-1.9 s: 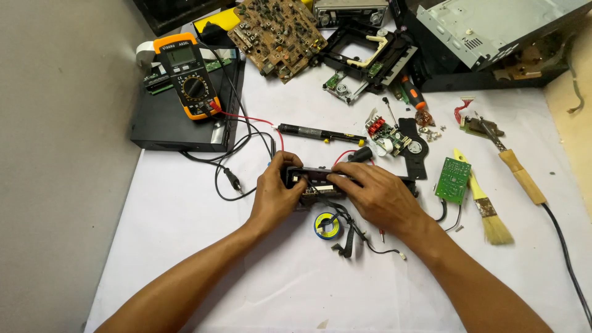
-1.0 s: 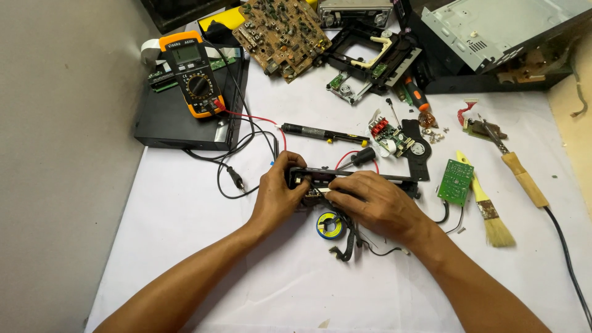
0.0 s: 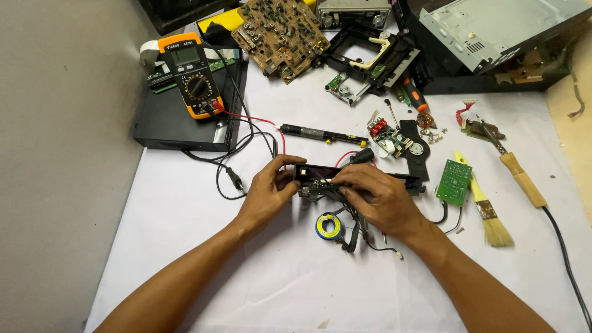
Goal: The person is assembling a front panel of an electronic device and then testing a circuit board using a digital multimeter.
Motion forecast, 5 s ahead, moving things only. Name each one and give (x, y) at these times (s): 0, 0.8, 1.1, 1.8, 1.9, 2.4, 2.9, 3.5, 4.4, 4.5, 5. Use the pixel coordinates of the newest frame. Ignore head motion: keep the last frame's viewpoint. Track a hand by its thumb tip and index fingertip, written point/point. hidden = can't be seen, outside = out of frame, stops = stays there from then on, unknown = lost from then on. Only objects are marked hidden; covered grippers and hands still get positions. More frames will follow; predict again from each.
small green circuit board with black cables: (321, 189) (327, 190) (326, 190) (322, 196) (321, 192) (326, 183) stops
left hand: (297, 188)/(305, 163) (304, 190)/(308, 167) (304, 191)/(309, 167) (302, 186)/(306, 162) (300, 184)/(305, 160) (306, 191)/(310, 164) (309, 192)/(311, 163) (311, 191)/(313, 166) (308, 186)/(310, 166) stops
right hand: (342, 187)/(335, 180) (348, 189)/(342, 180) (347, 188)/(342, 178) (343, 194)/(336, 184) (343, 190)/(339, 179) (347, 186)/(346, 174) (347, 183)/(345, 171) (346, 179)/(343, 170) (342, 179)/(340, 178) stops

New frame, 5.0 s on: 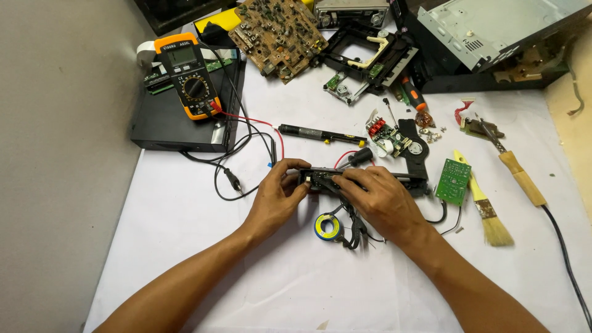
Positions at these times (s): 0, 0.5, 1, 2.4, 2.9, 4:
long black plastic front panel: (363, 182) (363, 182) (361, 182) (362, 167) (358, 172) (363, 167)
small green circuit board with black cables: (326, 181) (325, 181) (324, 182) (322, 168) (317, 176) (319, 171)
left hand: (306, 187)/(308, 166) (307, 186)/(308, 167) (305, 185)/(306, 167) (302, 176)/(302, 154) (317, 182)/(315, 162) (305, 195)/(311, 196)
right hand: (341, 188)/(337, 180) (344, 189)/(335, 180) (344, 187)/(332, 179) (337, 170)/(330, 154) (330, 177)/(324, 160) (332, 171)/(328, 154)

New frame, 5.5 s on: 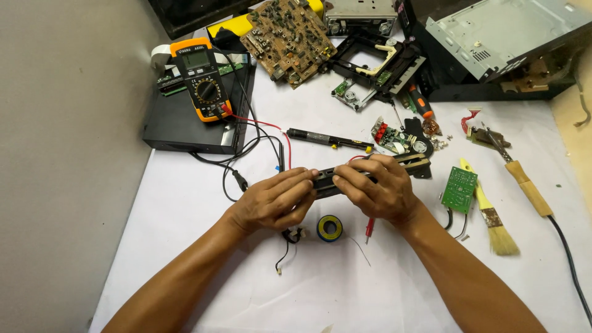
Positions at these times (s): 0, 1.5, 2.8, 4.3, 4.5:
long black plastic front panel: (356, 177) (360, 179) (354, 177) (353, 191) (353, 192)
left hand: (312, 191)/(316, 196) (309, 197)/(309, 208) (303, 182)/(311, 192) (312, 190)/(311, 176) (313, 191)/(312, 178)
right hand: (338, 181)/(332, 178) (341, 185)/(339, 189) (331, 187)/(330, 170) (332, 192)/(327, 177) (334, 185)/(327, 179)

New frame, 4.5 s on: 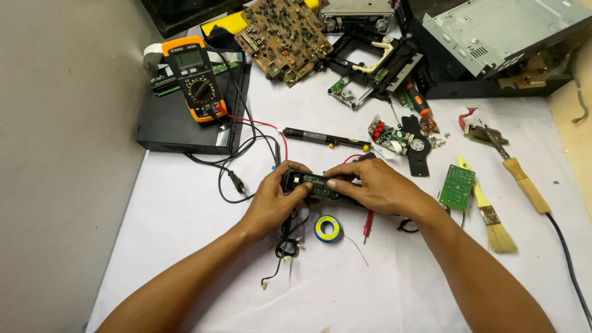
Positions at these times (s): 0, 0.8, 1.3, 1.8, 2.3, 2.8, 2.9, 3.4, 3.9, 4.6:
small green circuit board with black cables: (318, 187) (320, 189) (305, 178) (310, 179) (309, 180) (308, 179) (308, 180) (309, 183) (317, 188) (319, 188)
left hand: (311, 191)/(310, 177) (312, 186)/(308, 174) (299, 179)/(293, 170) (302, 182)/(295, 175) (301, 180)/(295, 174) (300, 179)/(295, 173) (300, 179)/(295, 173) (301, 182)/(296, 174) (314, 183)/(314, 179) (311, 181)/(308, 180)
right hand: (332, 183)/(325, 177) (330, 184)/(321, 174) (341, 173)/(336, 155) (333, 193)/(326, 171) (330, 185)/(328, 180) (326, 184)/(327, 179) (326, 184)/(326, 179) (329, 186)/(325, 186) (340, 189)/(341, 186) (343, 195)/(338, 192)

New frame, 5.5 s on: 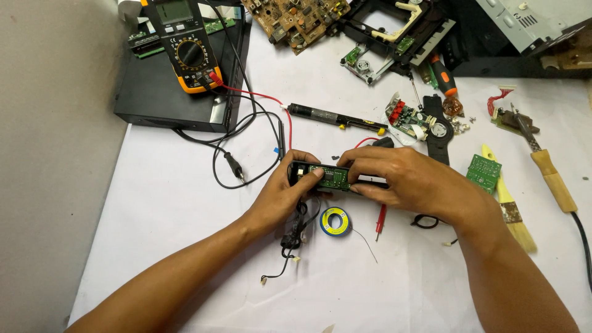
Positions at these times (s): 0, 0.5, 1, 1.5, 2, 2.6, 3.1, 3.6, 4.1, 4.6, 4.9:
long black plastic front panel: (370, 184) (371, 184) (368, 178) (367, 177) (365, 169) (360, 163) (358, 161) (357, 166) (354, 163) stops
small green circuit board with black cables: (329, 179) (332, 180) (327, 174) (326, 173) (327, 169) (322, 166) (320, 163) (323, 167) (321, 163) stops
left hand: (320, 170)/(316, 167) (320, 174)/(314, 168) (321, 170)/(318, 163) (324, 169)/(322, 163) (314, 171)/(308, 160) (308, 162)/(303, 152) (308, 159)/(304, 151) (309, 162)/(303, 154) (305, 158)/(299, 150) stops
right hand: (356, 188)/(354, 183) (356, 187)/(353, 185) (353, 182)/(352, 177) (354, 180)/(352, 178) (348, 176)/(348, 174) (343, 174)/(342, 170) (342, 167)/(339, 165) (344, 175)/(342, 171) (340, 177)/(338, 172) (337, 170)/(338, 166) (340, 173)/(339, 167)

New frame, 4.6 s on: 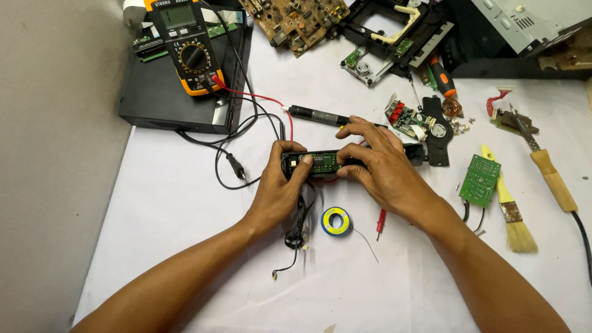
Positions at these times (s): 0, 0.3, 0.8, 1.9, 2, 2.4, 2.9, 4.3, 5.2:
left hand: (306, 158)/(300, 151) (305, 155)/(300, 150) (307, 156)/(301, 152) (310, 156)/(304, 152) (311, 157)/(304, 153) (317, 158)/(311, 155) (315, 157)/(311, 155) (309, 158)/(304, 156) (310, 160)/(306, 154)
right hand: (336, 170)/(338, 166) (339, 173)/(339, 167) (341, 173)/(338, 168) (339, 178)/(344, 167) (341, 179)/(343, 168) (351, 169)/(346, 163) (344, 168)/(339, 165) (342, 176)/(345, 169) (347, 174)/(348, 170)

